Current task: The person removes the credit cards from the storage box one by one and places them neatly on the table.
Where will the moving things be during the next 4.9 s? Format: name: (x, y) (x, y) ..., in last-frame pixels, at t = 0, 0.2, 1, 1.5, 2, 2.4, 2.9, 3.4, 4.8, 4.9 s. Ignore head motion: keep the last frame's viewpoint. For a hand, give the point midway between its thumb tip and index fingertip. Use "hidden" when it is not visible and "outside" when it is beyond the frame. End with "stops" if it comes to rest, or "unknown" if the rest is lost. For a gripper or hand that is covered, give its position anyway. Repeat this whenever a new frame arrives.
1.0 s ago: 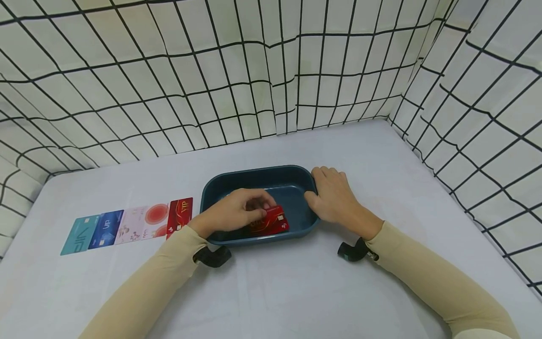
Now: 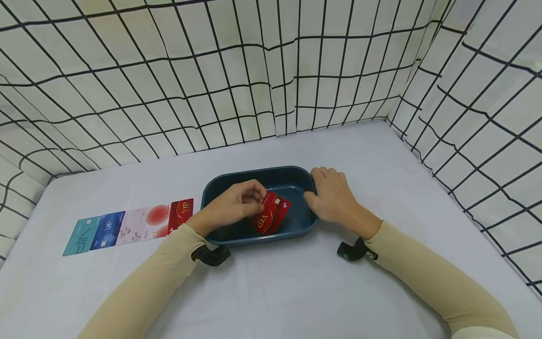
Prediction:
red VIP card: (270, 213) (269, 211) (261, 198) (250, 197) (239, 200) (228, 203) (212, 207) (192, 216) (170, 241) (169, 242)
left hand: (255, 203) (253, 199) (242, 188) (229, 189) (219, 191) (208, 193) (192, 198) (171, 206) (155, 231) (153, 232)

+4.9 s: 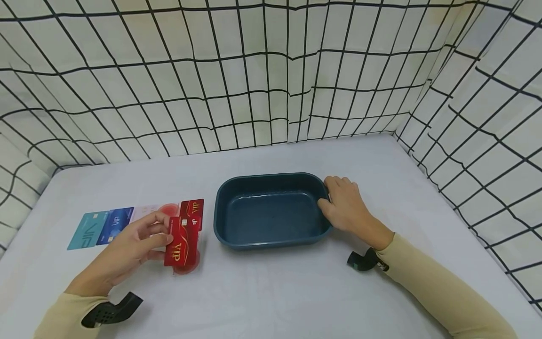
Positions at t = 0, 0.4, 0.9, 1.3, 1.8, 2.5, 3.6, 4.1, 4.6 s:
red VIP card: (181, 241) (178, 245) (172, 246) (166, 249) (162, 252) (157, 255) stops
left hand: (166, 230) (163, 234) (158, 235) (151, 239) (146, 242) (141, 245) stops

